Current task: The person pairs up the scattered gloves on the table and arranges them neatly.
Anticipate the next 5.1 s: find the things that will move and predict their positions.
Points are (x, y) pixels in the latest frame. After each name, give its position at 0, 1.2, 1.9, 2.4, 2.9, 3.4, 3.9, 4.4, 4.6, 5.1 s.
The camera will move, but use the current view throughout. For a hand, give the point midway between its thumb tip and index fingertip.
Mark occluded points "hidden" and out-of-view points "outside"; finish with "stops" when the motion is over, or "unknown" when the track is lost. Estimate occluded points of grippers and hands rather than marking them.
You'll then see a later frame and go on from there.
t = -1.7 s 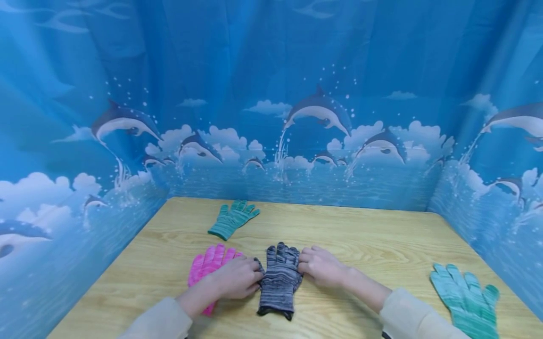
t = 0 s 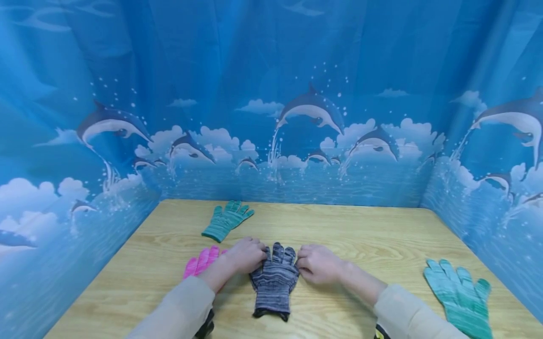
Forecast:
left hand: (263, 262) (271, 263) (271, 263) (272, 256) (275, 249) (277, 247) (280, 246) (280, 246) (280, 249) (275, 247)
right hand: (299, 269) (292, 251) (290, 252) (287, 251) (283, 265) stops

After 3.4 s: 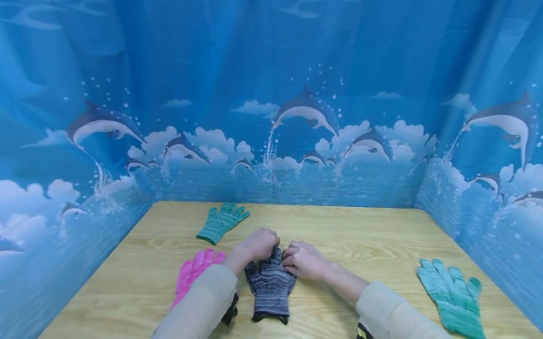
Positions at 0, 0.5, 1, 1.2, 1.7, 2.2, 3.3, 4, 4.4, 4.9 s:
left hand: (273, 248) (276, 247) (276, 248) (276, 250) (270, 249) (272, 248) (271, 258) (266, 262) stops

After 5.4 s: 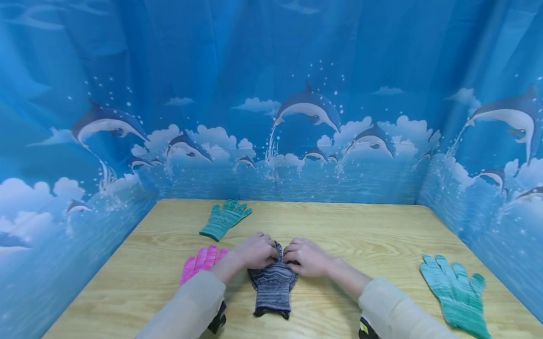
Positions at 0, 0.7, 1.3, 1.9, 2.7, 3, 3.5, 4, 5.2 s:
left hand: (275, 262) (275, 262) (275, 262) (274, 243) (280, 243) (277, 244) (276, 244) (278, 256) (280, 256)
right hand: (284, 264) (287, 261) (288, 261) (287, 263) (287, 263) (284, 261) (284, 261) (285, 261) (292, 251)

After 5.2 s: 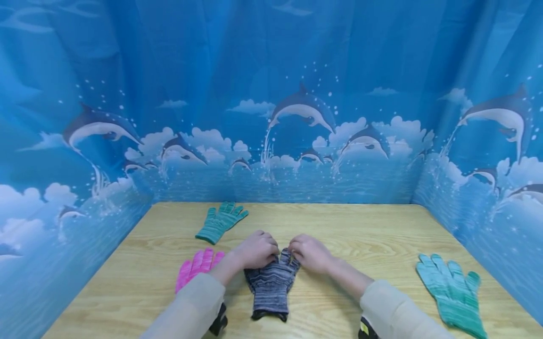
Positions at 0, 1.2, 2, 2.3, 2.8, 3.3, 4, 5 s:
left hand: (276, 258) (283, 270) (281, 292) (281, 292) (285, 294) (289, 293) (288, 293) (262, 249)
right hand: (289, 253) (292, 250) (289, 280) (289, 280) (291, 283) (295, 274) (297, 270) (281, 275)

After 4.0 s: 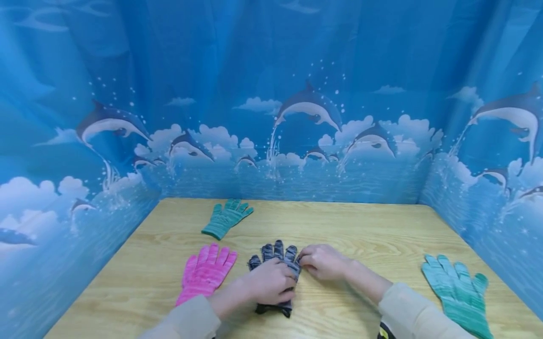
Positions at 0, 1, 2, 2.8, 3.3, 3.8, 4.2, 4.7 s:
left hand: (291, 290) (267, 245) (264, 244) (262, 255) (266, 259) (268, 261) stops
right hand: (301, 267) (285, 272) (285, 272) (285, 272) (285, 272) (288, 271) stops

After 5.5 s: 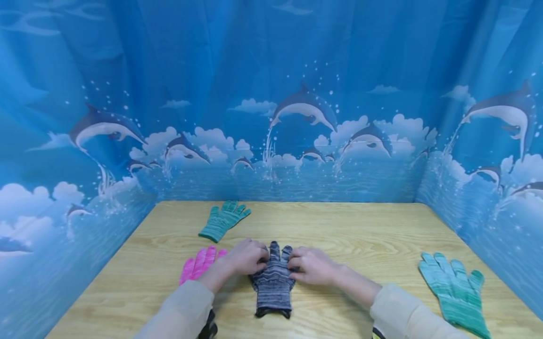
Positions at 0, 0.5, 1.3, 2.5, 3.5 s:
green knit glove: (223, 220) (223, 220) (226, 219) (234, 218) (248, 216)
left hand: (266, 265) (242, 241) (217, 242) (218, 230) (238, 212)

